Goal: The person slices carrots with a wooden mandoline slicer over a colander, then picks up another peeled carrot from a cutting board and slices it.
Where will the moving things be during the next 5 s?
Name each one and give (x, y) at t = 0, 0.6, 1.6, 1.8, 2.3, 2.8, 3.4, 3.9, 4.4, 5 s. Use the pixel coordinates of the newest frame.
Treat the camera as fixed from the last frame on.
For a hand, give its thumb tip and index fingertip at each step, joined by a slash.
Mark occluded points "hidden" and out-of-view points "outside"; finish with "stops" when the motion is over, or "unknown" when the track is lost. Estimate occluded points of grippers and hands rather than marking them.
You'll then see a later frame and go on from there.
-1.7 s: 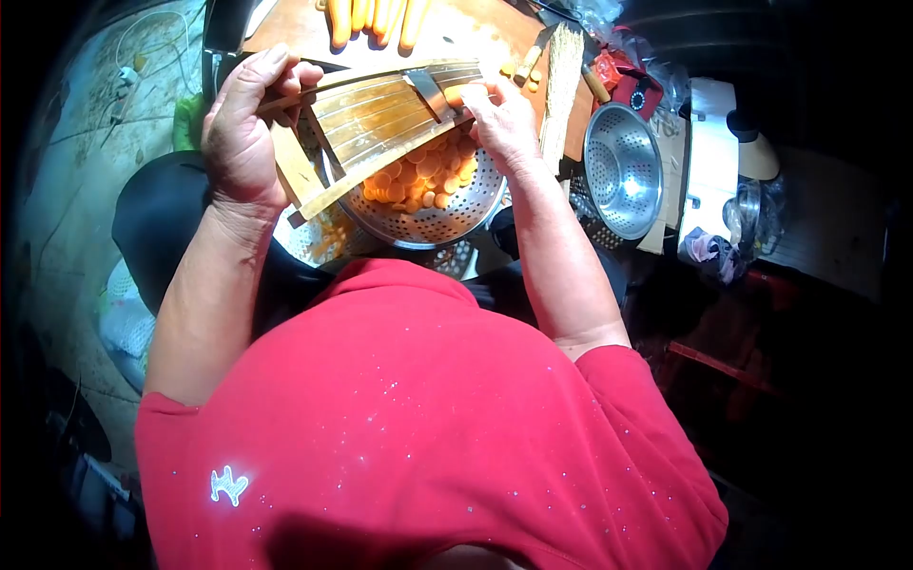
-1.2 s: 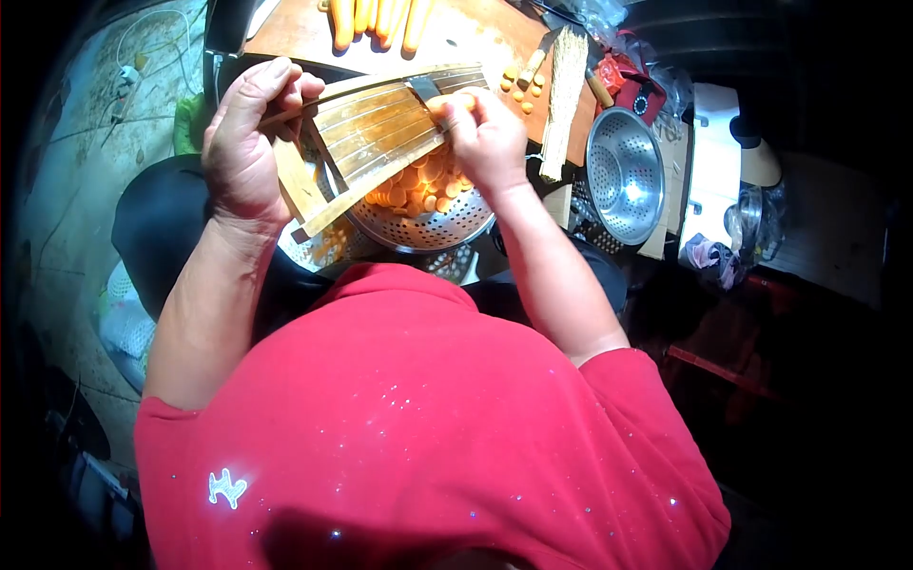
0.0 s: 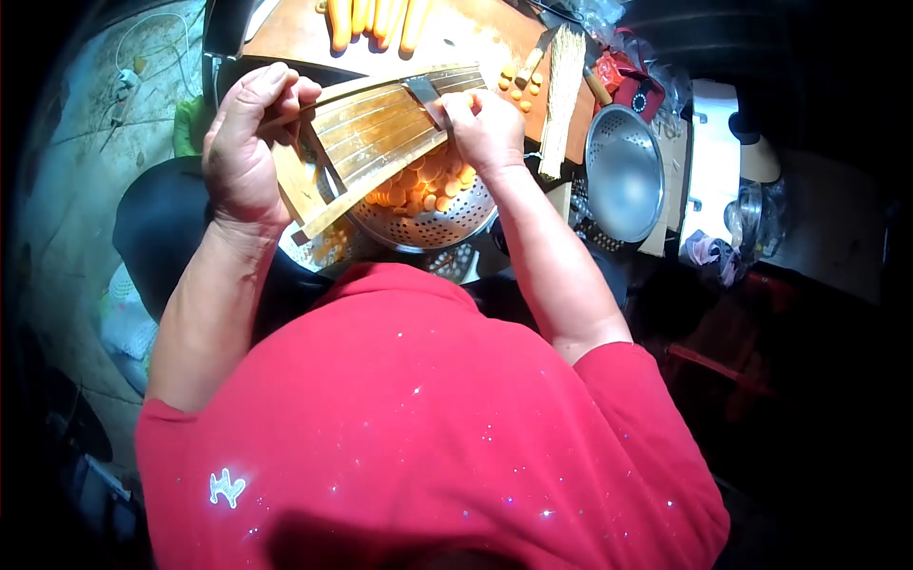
short carrot stub: (444, 105) (449, 101) (424, 115) (449, 94) (447, 97) (446, 100) (419, 117) (423, 116) stops
right hand: (448, 100)/(455, 108) (457, 91)/(461, 92) (427, 101)/(436, 114) (449, 86)/(457, 101) (443, 88)/(455, 104) (456, 94)/(458, 98) (426, 116)/(431, 119) (458, 99)/(461, 106) (435, 116)/(442, 118) (434, 118)/(438, 117)

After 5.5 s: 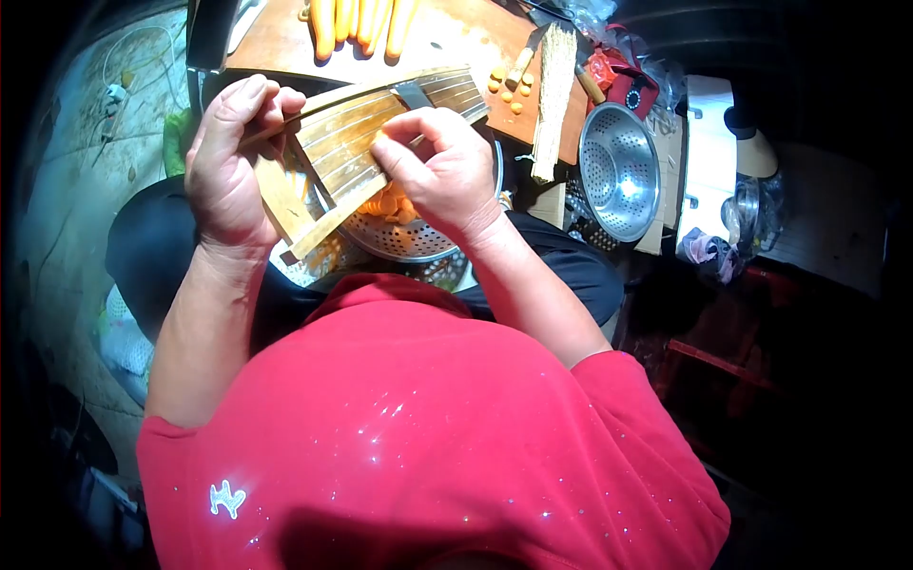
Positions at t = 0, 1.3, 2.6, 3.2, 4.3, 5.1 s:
wooden mandoline slicer: (357, 147) (380, 95) (362, 147) stops
short carrot stub: (375, 145) (492, 82) hidden hidden hidden hidden
long peeled carrot: (401, 27) (401, 27) (501, 87) (502, 90) (517, 84) (511, 83)
right hand: (385, 146)/(396, 133) (501, 58)/(508, 50) (543, 80)/(542, 66) (455, 109)/(458, 88) (471, 94)/(472, 85) (462, 92)/(466, 91)

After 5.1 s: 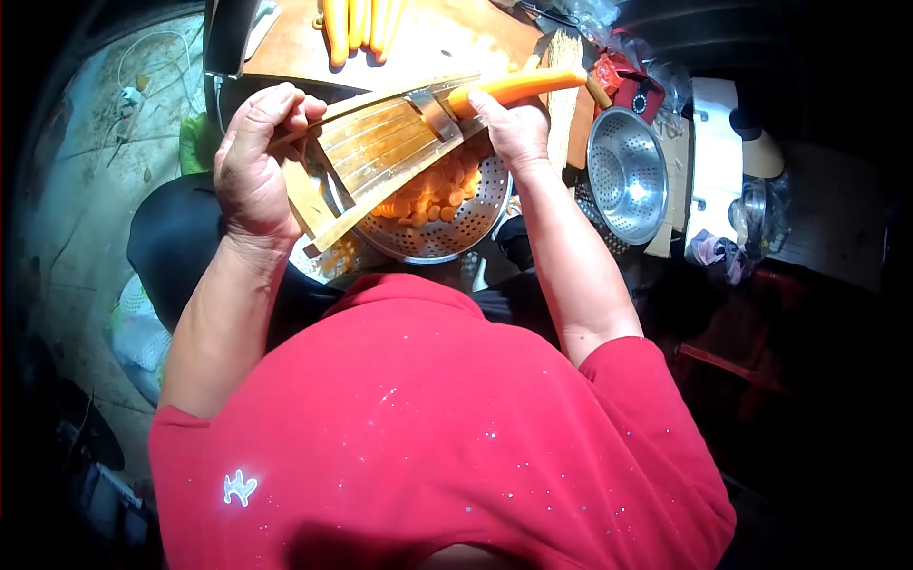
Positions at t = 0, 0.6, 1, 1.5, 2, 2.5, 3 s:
long peeled carrot: (516, 87) (483, 120) (486, 117) (492, 107) (507, 92) stops
right hand: (470, 95)/(473, 94) (426, 143)/(430, 119) (424, 143)/(430, 121) (440, 124)/(442, 113) (456, 102)/(454, 107) (459, 104)/(474, 105) (489, 96)/(494, 99)

